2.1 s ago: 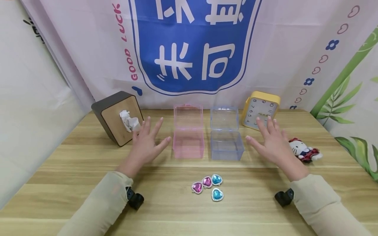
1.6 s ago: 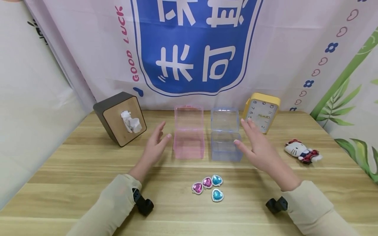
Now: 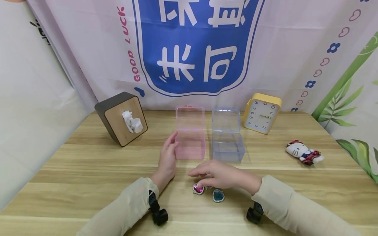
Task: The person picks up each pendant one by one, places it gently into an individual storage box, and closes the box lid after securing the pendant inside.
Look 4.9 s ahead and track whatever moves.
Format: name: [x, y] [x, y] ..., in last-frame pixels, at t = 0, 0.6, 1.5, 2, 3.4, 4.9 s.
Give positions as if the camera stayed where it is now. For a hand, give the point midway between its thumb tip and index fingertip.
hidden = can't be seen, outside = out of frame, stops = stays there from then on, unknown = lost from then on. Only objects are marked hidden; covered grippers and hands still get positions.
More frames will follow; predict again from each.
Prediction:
pink heart pendant: [198, 189] [197, 188] [197, 186] [196, 179] [189, 138] [189, 154]
right hand: [187, 180] [188, 185] [189, 186] [189, 178] [185, 136] [187, 140]

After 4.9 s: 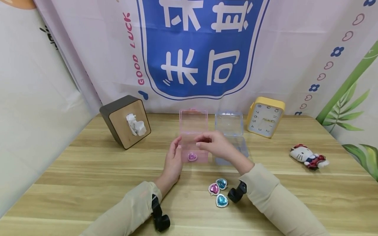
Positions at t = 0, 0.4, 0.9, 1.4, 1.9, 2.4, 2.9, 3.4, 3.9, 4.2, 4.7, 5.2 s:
pink heart pendant: [214, 189] [214, 189] [214, 189] [214, 189] [213, 189] [213, 189] [213, 189] [210, 184] [204, 175] [200, 167] [197, 153] [192, 143]
right hand: [190, 143] [195, 148] [199, 162] [203, 180] [204, 188] [205, 189] [207, 189] [203, 184] [200, 174] [198, 167] [194, 152] [190, 140]

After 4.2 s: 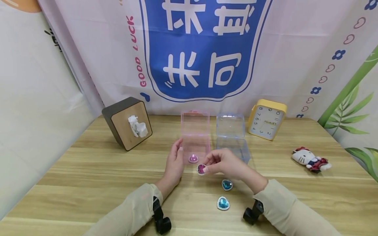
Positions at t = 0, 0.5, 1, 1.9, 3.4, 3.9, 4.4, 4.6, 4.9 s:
pink heart pendant: [201, 169] [198, 154] [193, 144] [195, 154] hidden [201, 154] stops
right hand: [199, 168] [196, 154] [192, 142] [190, 149] [224, 161] [222, 174] [220, 179] [219, 181] [220, 184]

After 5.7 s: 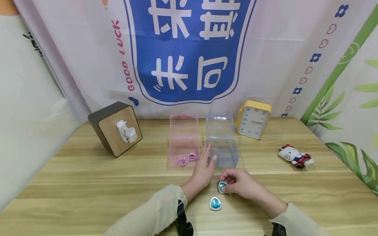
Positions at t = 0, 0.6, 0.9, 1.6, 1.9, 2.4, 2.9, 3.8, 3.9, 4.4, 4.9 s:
blue heart pendant: [223, 187] [225, 184] [226, 177] [227, 156] [223, 150] [220, 154] [221, 160] stops
right hand: [215, 186] [219, 181] [222, 173] [223, 152] [220, 147] [216, 150] [214, 155] [218, 152] [218, 157] [214, 181] [210, 194]

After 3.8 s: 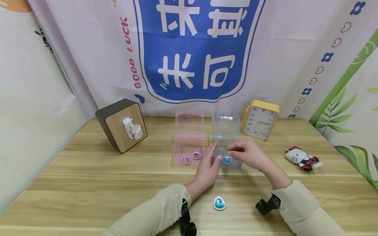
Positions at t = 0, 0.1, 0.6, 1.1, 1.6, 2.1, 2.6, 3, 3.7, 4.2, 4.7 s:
blue heart pendant: [219, 204] [219, 204] [219, 204] [219, 204] [219, 204] [218, 203] [219, 199] [223, 190] [229, 168] [227, 159] [227, 153]
right hand: [223, 152] [223, 157] [218, 180] [214, 193] [211, 198] [212, 200] [214, 196] [217, 187] [224, 164] [224, 156] [223, 149]

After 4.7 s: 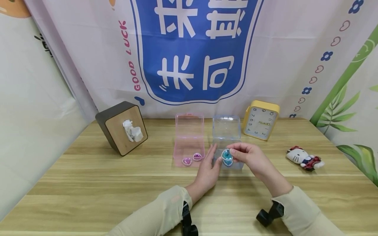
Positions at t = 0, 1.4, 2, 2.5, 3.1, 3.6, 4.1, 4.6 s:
blue heart pendant: [227, 154] [226, 160] stops
right hand: [223, 150] [218, 155] [218, 152] [230, 137] [239, 130] [239, 129] [237, 125] [238, 123]

